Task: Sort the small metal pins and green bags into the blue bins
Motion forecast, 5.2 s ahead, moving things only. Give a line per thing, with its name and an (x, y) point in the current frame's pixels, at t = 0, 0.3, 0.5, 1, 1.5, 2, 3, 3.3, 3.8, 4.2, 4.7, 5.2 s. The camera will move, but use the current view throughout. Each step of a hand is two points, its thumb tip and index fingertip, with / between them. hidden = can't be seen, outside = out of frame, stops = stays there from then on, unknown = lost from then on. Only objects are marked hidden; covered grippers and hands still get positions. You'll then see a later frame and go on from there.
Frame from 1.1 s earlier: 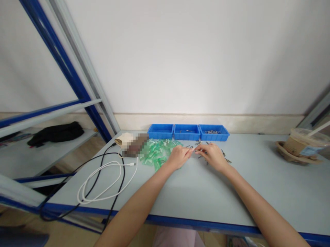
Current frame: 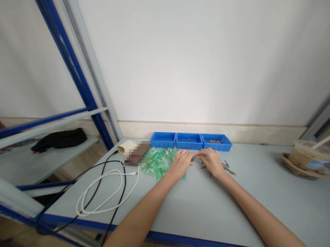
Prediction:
left hand: (194, 163)/(195, 156) (194, 159)/(192, 159) (195, 157)/(192, 159) (194, 157)/(193, 162) (195, 159)/(195, 160) (196, 159)/(195, 160) (180, 145)/(182, 155) (186, 150)/(188, 155) (193, 159)/(192, 158) stops
right hand: (198, 156)/(197, 158) (196, 158)/(194, 158) (196, 159)/(194, 158) (197, 158)/(196, 157) (198, 156)/(197, 159) (198, 159)/(197, 160) (194, 148)/(193, 148) (198, 163)/(197, 163) (196, 157)/(195, 159) (198, 156)/(197, 158) (197, 156)/(196, 158) (198, 156)/(198, 161)

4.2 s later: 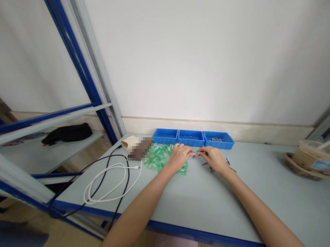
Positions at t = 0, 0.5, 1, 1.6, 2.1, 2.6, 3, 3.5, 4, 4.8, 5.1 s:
small metal pin: hidden hidden hidden hidden hidden hidden (193, 154) (198, 156) (197, 156) (196, 154) (191, 136)
left hand: (194, 154)/(192, 154) (194, 154)/(192, 154) (194, 154)/(191, 155) (194, 154)/(193, 153) (191, 149)/(188, 156) (187, 146)/(184, 153) (194, 159)/(192, 156) (196, 157)/(194, 157) (197, 157)/(195, 158) (193, 154)/(191, 158) (179, 142)/(180, 146)
right hand: (199, 152)/(197, 154) (198, 152)/(197, 154) (199, 152)/(199, 157) (199, 152)/(197, 154) (197, 150)/(196, 154) (195, 152)/(194, 151) (195, 155)/(194, 156) (200, 155)/(199, 157) (199, 156)/(199, 158) (198, 155)/(198, 159) (194, 136)/(194, 139)

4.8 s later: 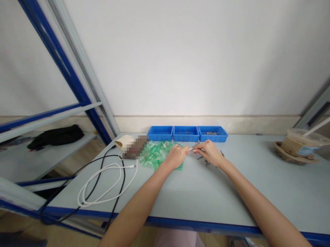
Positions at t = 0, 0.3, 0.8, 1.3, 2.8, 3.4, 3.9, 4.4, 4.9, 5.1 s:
small metal pin: (191, 150) (186, 132) hidden hidden hidden hidden hidden hidden hidden hidden
left hand: (189, 150)/(187, 154) (174, 139)/(176, 143) (188, 148)/(184, 151) (193, 154)/(190, 155) (193, 153)/(192, 155) (193, 152)/(191, 154) (190, 148)/(186, 158) (183, 143)/(180, 154) (191, 154)/(190, 152) (192, 155)/(190, 154)
right hand: (193, 150)/(193, 154) (188, 132)/(189, 135) (202, 156)/(202, 156) (195, 154)/(194, 152) (196, 154)/(195, 152) (197, 154)/(196, 153) (195, 150)/(195, 154) (193, 144)/(197, 144) (195, 152)/(194, 154) (195, 151)/(194, 153)

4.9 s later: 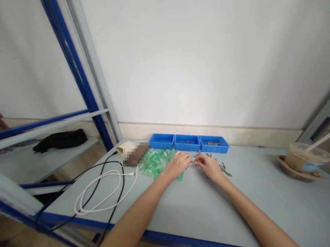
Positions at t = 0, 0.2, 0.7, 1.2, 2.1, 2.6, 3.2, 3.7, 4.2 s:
left hand: (192, 164)/(191, 162) (193, 164)/(191, 163) (193, 165)/(191, 163) (193, 163)/(190, 163) (192, 161)/(189, 164) (192, 161)/(190, 163) (188, 156)/(186, 165) (181, 149)/(181, 159) (189, 160)/(187, 160)
right hand: (196, 162)/(195, 164) (196, 161)/(195, 163) (196, 160)/(195, 163) (196, 160)/(195, 161) (195, 162)/(195, 161) (195, 161)/(196, 162) (192, 158)/(192, 160) (186, 152)/(191, 155) (190, 164)/(191, 163)

